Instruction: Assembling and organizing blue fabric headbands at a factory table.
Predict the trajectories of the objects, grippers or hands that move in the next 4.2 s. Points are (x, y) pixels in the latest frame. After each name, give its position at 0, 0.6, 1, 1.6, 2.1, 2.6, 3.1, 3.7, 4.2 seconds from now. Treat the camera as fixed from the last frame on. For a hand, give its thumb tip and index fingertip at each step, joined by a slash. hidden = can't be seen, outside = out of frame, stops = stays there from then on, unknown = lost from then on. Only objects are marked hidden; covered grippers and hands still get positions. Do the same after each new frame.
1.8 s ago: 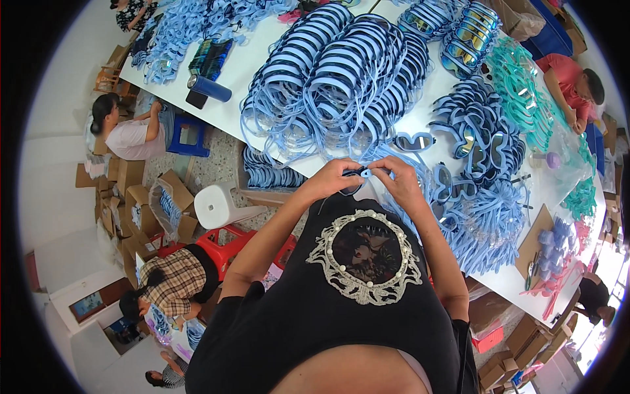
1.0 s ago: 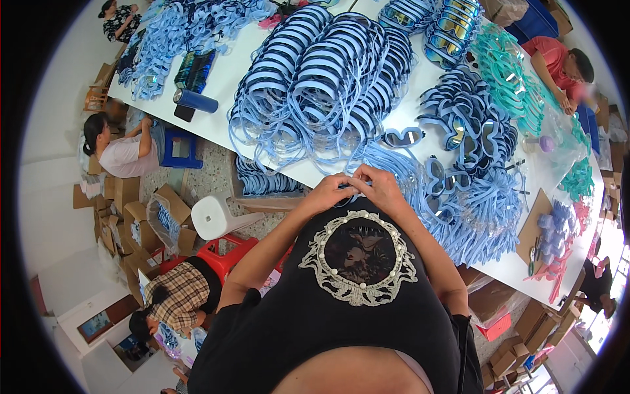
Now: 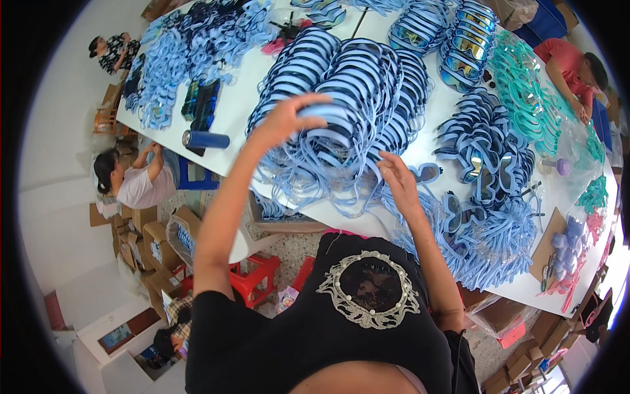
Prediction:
blue swim goggles: (323, 114) (324, 41) (318, 44) stops
blue swim goggles: (423, 173) (423, 173) (417, 180) (392, 141) (381, 196) (388, 217) (382, 230) (371, 189) (339, 148)
light blue goggle strap: (362, 153) (341, 80) (341, 80) (341, 80) hidden hidden hidden hidden hidden
light blue goggle strap: hidden hidden hidden (379, 209) (401, 207) (408, 218) (386, 213) (378, 210) (393, 193)
left hand: (326, 122)/(331, 101) (323, 41)/(323, 28) (413, 180)/(425, 163) (392, 153)/(390, 133) (378, 201)/(383, 192) (388, 216)/(389, 208) (380, 218)/(376, 221) (351, 156)/(363, 157) (309, 122)/(325, 107)
right hand: (387, 168)/(382, 158) (448, 201)/(447, 195) (429, 176)/(432, 177) (380, 212)/(384, 208) (403, 208)/(402, 210) (401, 214)/(405, 212) (391, 206)/(396, 213) (385, 225)/(388, 207) (405, 221)/(403, 208)

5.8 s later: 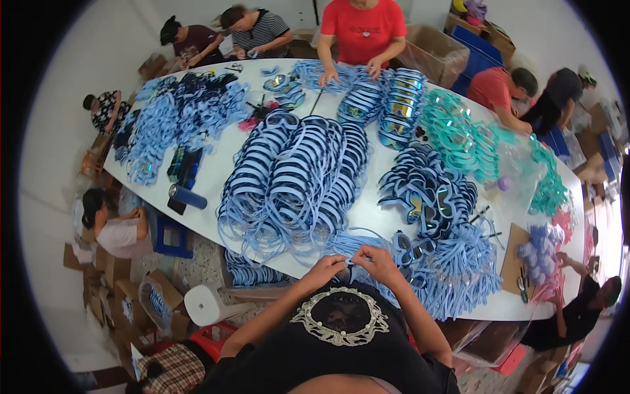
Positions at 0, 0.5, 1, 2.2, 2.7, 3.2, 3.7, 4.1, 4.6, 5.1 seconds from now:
blue swim goggles: (344, 271) (344, 277) (346, 267) (296, 185) (287, 126) (278, 123) stops
blue swim goggles: (415, 205) (415, 205) (415, 205) (415, 205) (415, 205) (415, 205) (413, 205) (377, 228) (333, 241) (322, 241)
light blue goggle strap: (354, 262) (357, 276) (359, 262) (316, 199) (294, 146) (292, 141) (292, 141) (292, 141) hidden hidden
left hand: (344, 264)/(347, 266) (347, 272)/(350, 270) (350, 266)/(351, 262) (296, 184)/(298, 171) (289, 123)/(291, 120) (305, 145)/(310, 143) (344, 228)/(350, 226) (382, 212)/(384, 206) (341, 232)/(342, 224) (326, 248)/(320, 230)
right hand: (354, 258)/(357, 257) (353, 269)/(356, 267) (352, 252)/(351, 244) (328, 182)/(317, 186) (338, 208)/(332, 206) (431, 221)/(430, 216) (416, 209)/(417, 208) (395, 233)/(393, 229) (359, 249)/(364, 248) (370, 267)/(369, 272)

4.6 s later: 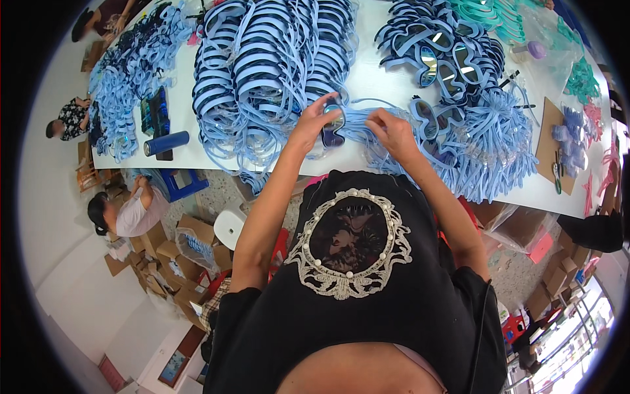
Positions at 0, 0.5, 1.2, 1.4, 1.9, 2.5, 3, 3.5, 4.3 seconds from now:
blue swim goggles: (333, 125) (320, 128) (324, 125) (323, 126) (324, 131) (301, 140) (307, 158) (337, 150) (343, 160)
light blue goggle strap: hidden (388, 151) (398, 122) (400, 117) (414, 125) (355, 131) (358, 139) (357, 148) (358, 153)
left hand: (340, 111)/(341, 100) (327, 135)/(313, 114) (327, 128)/(323, 116) (326, 130)/(323, 121) (327, 138)/(325, 128) (299, 147)/(297, 136) (308, 157)/(308, 149) (344, 150)/(345, 144) (356, 165)/(356, 156)
right hand: (369, 128)/(375, 126) (388, 145)/(388, 151) (397, 120)/(396, 125) (400, 109)/(395, 115) (414, 115)/(411, 121) (357, 132)/(360, 129) (359, 129)/(362, 125) (362, 149)/(364, 145) (359, 157)/(363, 154)

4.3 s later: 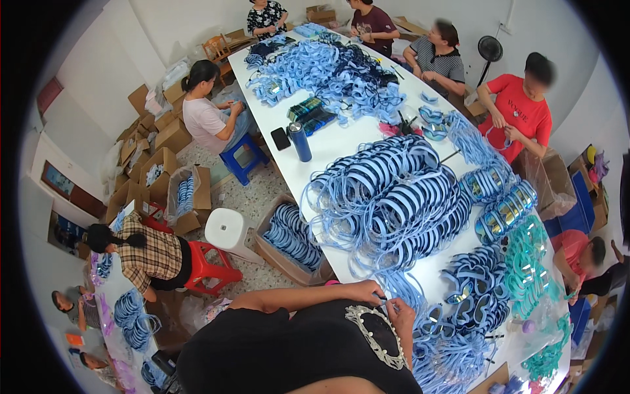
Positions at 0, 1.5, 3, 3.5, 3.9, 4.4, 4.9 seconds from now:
blue swim goggles: (380, 295) (389, 272) (373, 260) (376, 287) (378, 295) (396, 273) (416, 159)
light blue goggle strap: (388, 300) (403, 287) (421, 278) (395, 296) (390, 306) (422, 286) (421, 179)
left hand: (379, 305)/(380, 301) (387, 254)/(395, 260) (385, 249)/(387, 248) (392, 287)/(393, 285) (392, 296)/(389, 298) (398, 281)/(408, 260) (422, 166)/(426, 158)
right hand: (388, 303)/(391, 304) (388, 297)/(386, 293) (438, 291)/(433, 291) (401, 287)/(406, 290) (401, 284)/(400, 295) (428, 275)/(414, 276) (417, 295)/(413, 290)

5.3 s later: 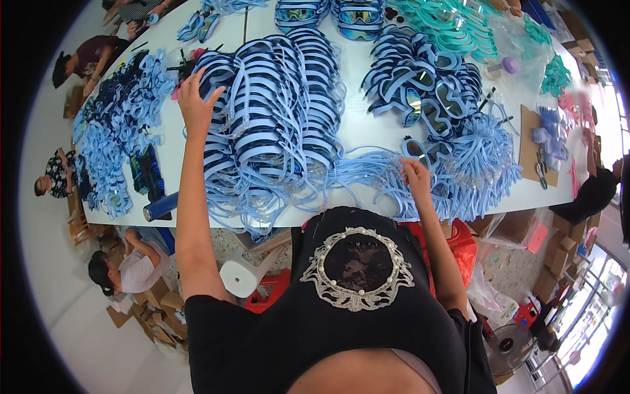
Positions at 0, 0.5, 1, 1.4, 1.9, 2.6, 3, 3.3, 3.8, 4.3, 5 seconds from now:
blue swim goggles: (412, 106) (414, 108) (359, 202) (343, 191) (340, 183) (301, 211) (337, 200) (353, 210) (359, 222) (362, 220) (362, 213)
light blue goggle strap: hidden hidden hidden (379, 188) (355, 203) (330, 189) (372, 194) (378, 195) (374, 205) stops
left hand: (220, 87)/(204, 71) (305, 167)/(307, 158) (359, 204)/(366, 174) (343, 200)/(348, 183) (343, 186)/(343, 175) (308, 210)/(303, 202) (342, 201)/(339, 192) (362, 211)/(359, 197) (360, 212)/(360, 212) (366, 211)/(365, 208) (367, 209)/(365, 205)
right hand: (406, 164)/(400, 161) (404, 118)/(424, 108) (364, 200)/(355, 181) (384, 181)/(380, 174) (363, 210)/(363, 204) (346, 182)/(345, 178) (379, 183)/(373, 182) (377, 194)/(380, 192) (373, 204)/(378, 199) (362, 206)/(371, 204) (358, 201)/(365, 198)

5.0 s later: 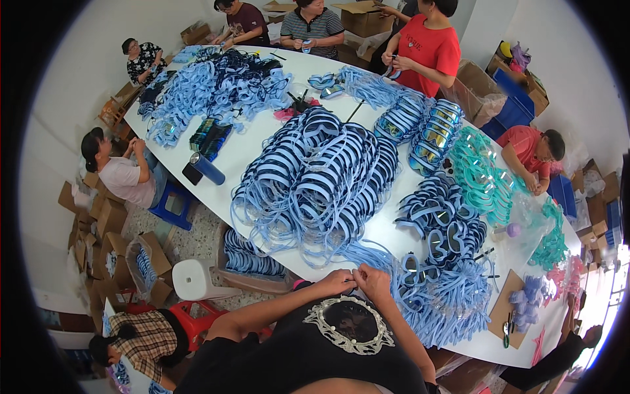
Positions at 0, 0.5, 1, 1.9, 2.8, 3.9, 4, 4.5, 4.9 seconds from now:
blue swim goggles: (352, 283) (361, 277) (347, 250) (269, 220) (341, 257) (348, 273) (348, 274) (350, 274) (356, 275)
light blue goggle strap: (360, 284) (371, 286) (372, 260) (329, 254) (358, 263) (359, 281) (359, 282) (360, 284) (364, 284)
left hand: (356, 285)/(354, 284) (363, 277)/(361, 277) (337, 236)/(343, 229) (245, 196)/(254, 201) (343, 256)/(344, 253) (347, 275)/(346, 274) (347, 277)/(346, 276) (351, 279)/(346, 281) (358, 275)/(353, 276)
right hand: (356, 272)/(361, 275) (367, 262)/(366, 269) (357, 277)/(357, 274) (367, 280)/(365, 273) (363, 261)/(365, 263) (356, 275)/(359, 277) (355, 276)/(358, 278) (355, 271)/(360, 277) (362, 263)/(368, 271)

